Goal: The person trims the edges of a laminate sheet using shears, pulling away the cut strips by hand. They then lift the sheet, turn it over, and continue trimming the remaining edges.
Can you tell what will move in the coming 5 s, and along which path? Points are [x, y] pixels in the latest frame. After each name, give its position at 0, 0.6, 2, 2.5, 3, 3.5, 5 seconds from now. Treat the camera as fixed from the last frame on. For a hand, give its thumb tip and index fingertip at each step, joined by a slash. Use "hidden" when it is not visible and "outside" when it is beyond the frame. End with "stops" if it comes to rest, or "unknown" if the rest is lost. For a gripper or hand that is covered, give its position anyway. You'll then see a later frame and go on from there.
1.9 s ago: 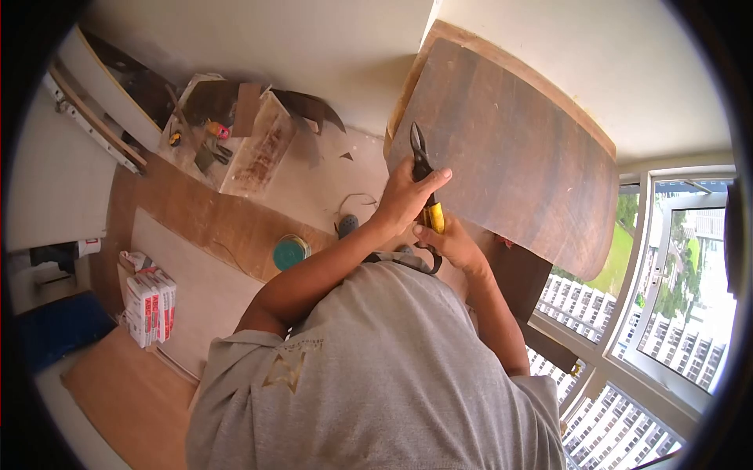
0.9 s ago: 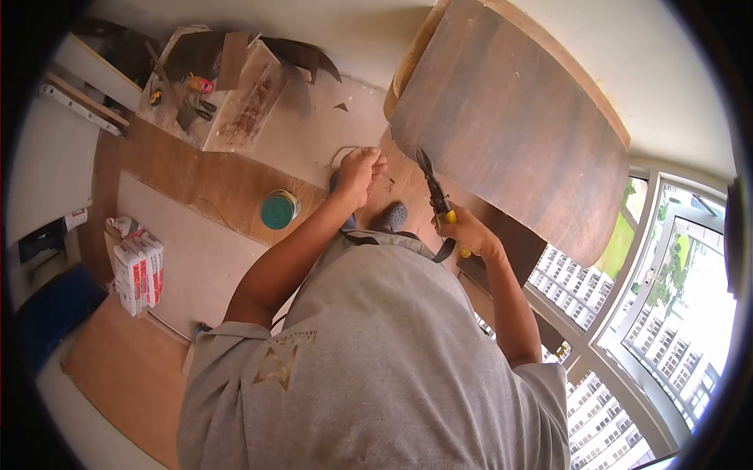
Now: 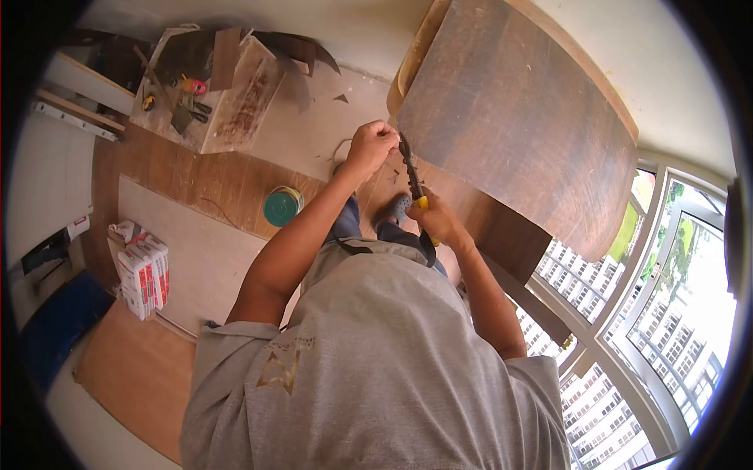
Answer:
yellow-handled shears: [415, 187] [412, 185] [406, 194] [404, 192] [398, 194] [400, 194] [391, 189]
dark wood-grain laminate sheet: [522, 120] [525, 121] [525, 127] [527, 127] [529, 130] [529, 131] [524, 138]
left hand: [398, 133]/[397, 135] [399, 114]/[396, 120] [398, 132]/[396, 138] [399, 130]/[393, 139] [400, 133]/[395, 141] [409, 122]/[401, 128] [415, 116]/[406, 127]
right hand: [409, 207]/[413, 191] [411, 206]/[411, 193] [402, 218]/[405, 205] [395, 218]/[399, 203] [384, 218]/[388, 205] [388, 215]/[393, 207] [370, 210]/[379, 200]

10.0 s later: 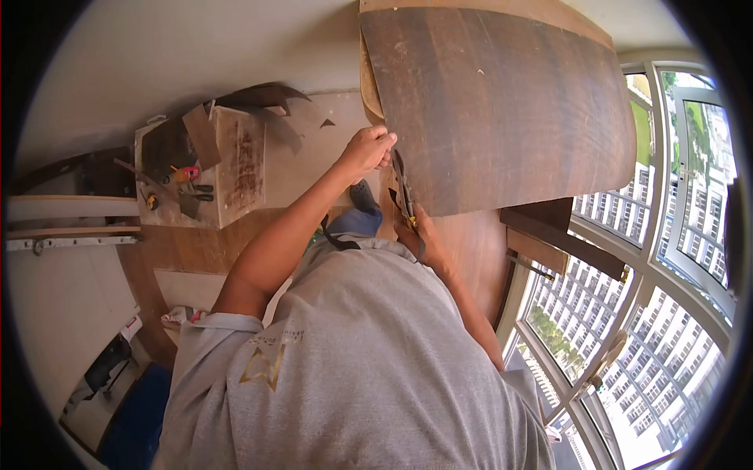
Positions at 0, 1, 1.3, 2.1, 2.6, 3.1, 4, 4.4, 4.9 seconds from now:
yellow-handled shears: [406, 197] [527, 232] [563, 206] [582, 208] [620, 214] [639, 184] [588, 23] [573, 7] hidden
dark wood-grain laminate sheet: [502, 107] [499, 111] [516, 111] [511, 142] [515, 184] [541, 129] [525, 109] [518, 108] [571, 89]
thin laminate strip: hidden [395, 184] [392, 196] [422, 307] [463, 283] [491, 263] hidden hidden [519, 253]
left hand: [395, 131]/[386, 146] [389, 124]/[386, 137] [393, 141]/[388, 143] [398, 275]/[399, 272] [439, 287]/[440, 281] [478, 247]/[477, 245] [490, 251]/[487, 250] [488, 257]/[484, 256] [498, 245]/[495, 243]
right hand: [398, 223]/[405, 211] [514, 220]/[520, 216] [556, 192]/[562, 193] [567, 213]/[572, 206] [604, 221]/[612, 213] [627, 184]/[633, 180] [600, 33]/[592, 24] [579, 21]/[576, 15] unknown

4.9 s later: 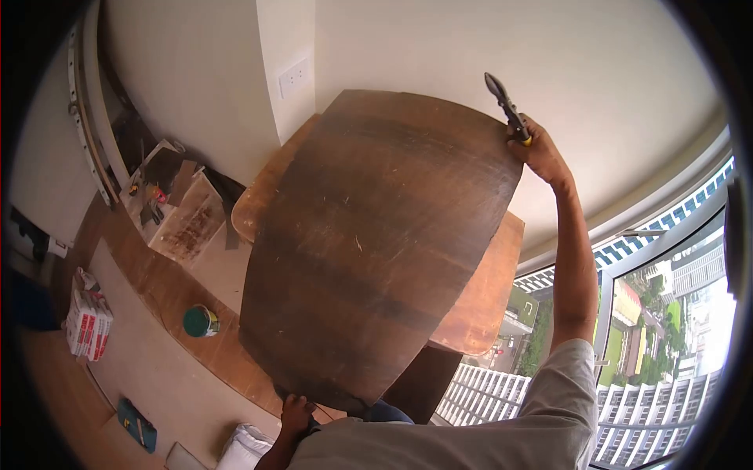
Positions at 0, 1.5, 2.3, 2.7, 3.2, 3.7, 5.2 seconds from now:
yellow-handled shears: [513, 117] [374, 208] [411, 225] [479, 198] [454, 277] [364, 320] [370, 362]
dark wood-grain laminate sheet: [374, 247] [351, 235] [353, 241] [356, 229] [304, 263] [253, 289] [316, 261]
thin laminate strip: [324, 411] hidden [315, 383] [274, 391] [231, 397] [209, 397] [202, 285]
left hand: [303, 392]/[302, 389] [304, 365]/[304, 369] [288, 353]/[293, 355] [280, 368]/[284, 369] [214, 363]/[220, 360] [188, 362]/[192, 360] [212, 251]/[210, 258]
right hand: [513, 141]/[513, 133] [380, 210]/[371, 198] [416, 235]/[422, 221] [462, 206]/[468, 202] [436, 272]/[446, 270] [344, 315]/[355, 310] [357, 348]/[363, 347]

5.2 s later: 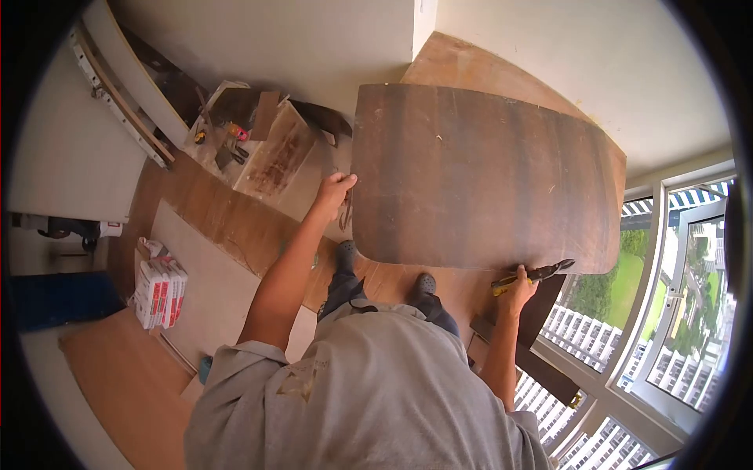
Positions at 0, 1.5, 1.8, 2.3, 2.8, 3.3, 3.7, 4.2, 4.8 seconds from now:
yellow-handled shears: [533, 276] [357, 231] [355, 218] [354, 224] [356, 222] [354, 214] [352, 214] [350, 204] [351, 202]
dark wood-grain laminate sheet: [488, 176] [451, 165] [445, 163] [445, 159] [448, 154] [449, 152] [446, 149] [443, 148] [441, 143]
right hand: [521, 262]/[526, 262] [349, 259]/[353, 240] [343, 242]/[351, 223] [339, 246]/[349, 230] [344, 238]/[355, 223] [337, 231]/[351, 216] [337, 229]/[350, 215] [331, 220]/[339, 211] [332, 220]/[342, 209]

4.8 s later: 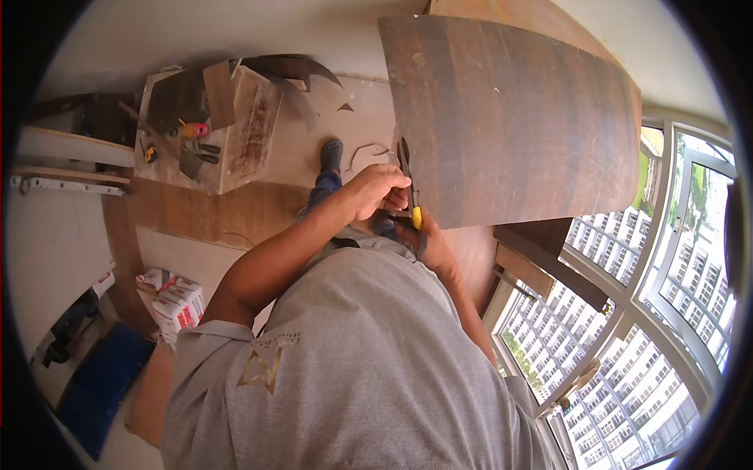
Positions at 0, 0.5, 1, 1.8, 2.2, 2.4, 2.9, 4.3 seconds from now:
yellow-handled shears: [412, 197] [410, 193] [408, 191] [407, 182] [407, 181] [407, 180] [404, 171] [406, 163]
dark wood-grain laminate sheet: [520, 126] [520, 124] [520, 124] [515, 121] [514, 118] [513, 118] [510, 115] [513, 104]
left hand: [409, 174]/[405, 182] [408, 174]/[405, 182] [398, 130]/[395, 137] [398, 85]/[390, 97] [399, 85]/[391, 96] [399, 86]/[391, 97] [399, 87]/[391, 99] [393, 64]/[390, 73]
right hand: [398, 227]/[402, 207] [395, 222]/[400, 197] [398, 221]/[402, 198] [395, 214]/[402, 188] [394, 212]/[403, 184] [395, 212]/[405, 185] [393, 203]/[397, 178] [398, 186]/[408, 171]

